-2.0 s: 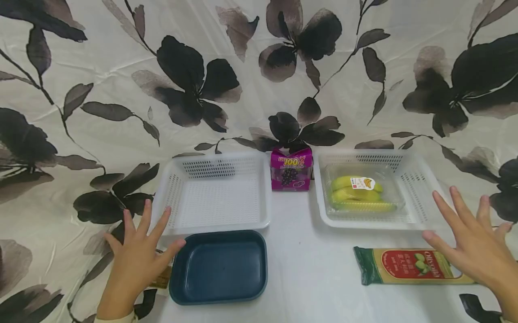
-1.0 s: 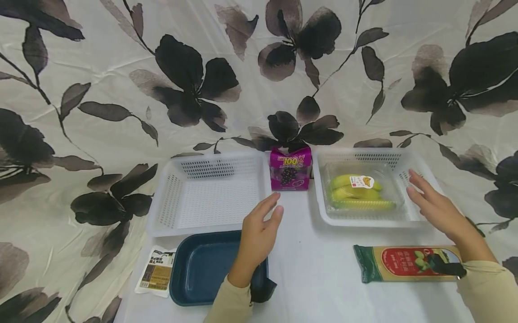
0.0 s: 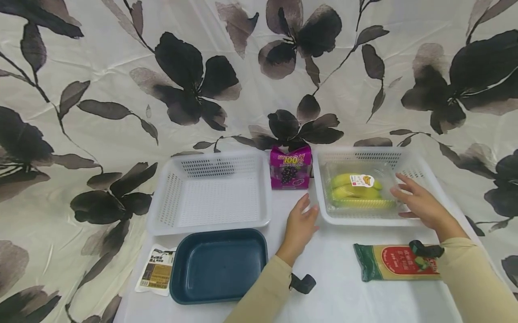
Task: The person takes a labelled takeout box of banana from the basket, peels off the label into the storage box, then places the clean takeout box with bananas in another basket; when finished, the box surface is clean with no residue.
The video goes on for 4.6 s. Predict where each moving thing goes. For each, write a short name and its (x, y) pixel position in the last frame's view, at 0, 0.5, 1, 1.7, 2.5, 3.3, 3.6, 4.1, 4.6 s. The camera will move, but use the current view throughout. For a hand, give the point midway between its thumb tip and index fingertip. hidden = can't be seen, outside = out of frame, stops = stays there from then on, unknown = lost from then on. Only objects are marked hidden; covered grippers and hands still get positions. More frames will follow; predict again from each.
clear plastic box of bananas: (359, 187) (359, 187) (359, 185) (364, 187) (379, 186) (383, 236) (375, 256) (352, 268) (341, 271)
white banana label sticker: (362, 180) (362, 180) (362, 180) (364, 181) (382, 181) (383, 228) (376, 249) (350, 262) (342, 265)
left hand: (305, 199) (314, 195) stops
right hand: (383, 180) (382, 181) (383, 180) (390, 179) (415, 182) (422, 229) (413, 246) (391, 258) (376, 260)

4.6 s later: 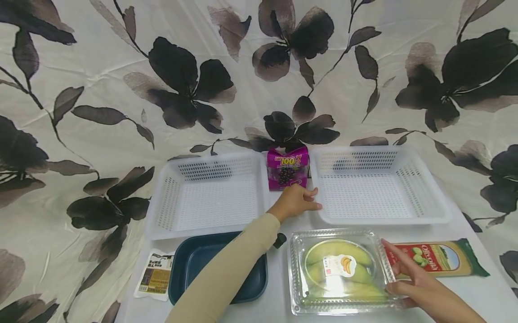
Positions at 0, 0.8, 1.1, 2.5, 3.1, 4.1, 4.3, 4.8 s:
clear plastic box of bananas: (339, 271) (317, 263) (316, 262) (318, 266) stops
white banana label sticker: (340, 266) (316, 258) (315, 257) (316, 260) stops
white perforated plastic basket: (378, 185) (379, 187) (387, 193) stops
left hand: (311, 198) (311, 198) (314, 197) (313, 205) (303, 206) (288, 234) stops
right hand: (374, 260) (347, 255) (347, 254) (348, 256) (350, 258) (312, 248) (302, 250) (298, 254)

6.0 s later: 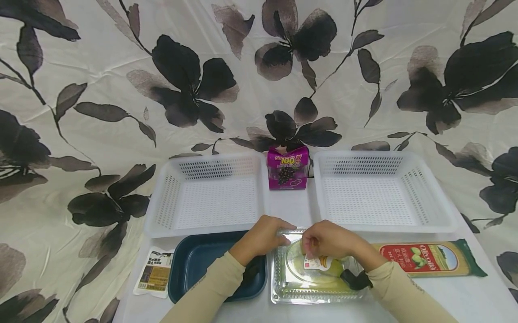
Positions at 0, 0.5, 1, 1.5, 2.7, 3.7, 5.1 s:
white banana label sticker: (317, 262) (318, 262) (318, 263) (320, 262) (324, 260) (324, 245) (235, 261)
right hand: (302, 251) (301, 253) (304, 259) (308, 261) (311, 256) (311, 242) (221, 260)

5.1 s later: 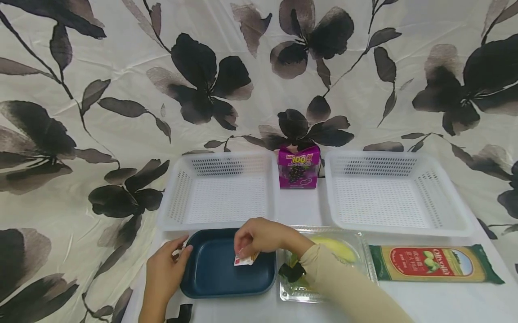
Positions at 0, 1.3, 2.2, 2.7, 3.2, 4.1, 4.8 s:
white banana label sticker: (246, 257) (231, 262) (231, 265) (233, 265) (234, 263) stops
left hand: (182, 239) (184, 242) (184, 242) (184, 242) (183, 242) (184, 239) (235, 240)
right hand: (233, 255) (221, 260) (218, 262) (218, 262) (216, 256) (229, 256) (323, 232)

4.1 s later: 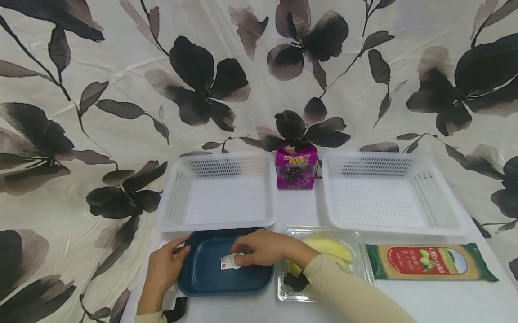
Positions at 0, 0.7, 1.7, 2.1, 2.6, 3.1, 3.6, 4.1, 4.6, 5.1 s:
clear plastic box of bananas: (324, 264) (324, 264) (324, 264) (327, 266) (324, 271) (304, 248) (261, 214) (231, 194) (224, 190) (222, 194)
left hand: (182, 240) (233, 240) (283, 247) (284, 254) (275, 256) (250, 238) (215, 207) (191, 189) (186, 183) (184, 187)
right hand: (227, 256) (320, 232) (354, 244) (354, 244) (356, 243) (335, 221) (292, 191) (260, 175) (249, 174) (243, 178)

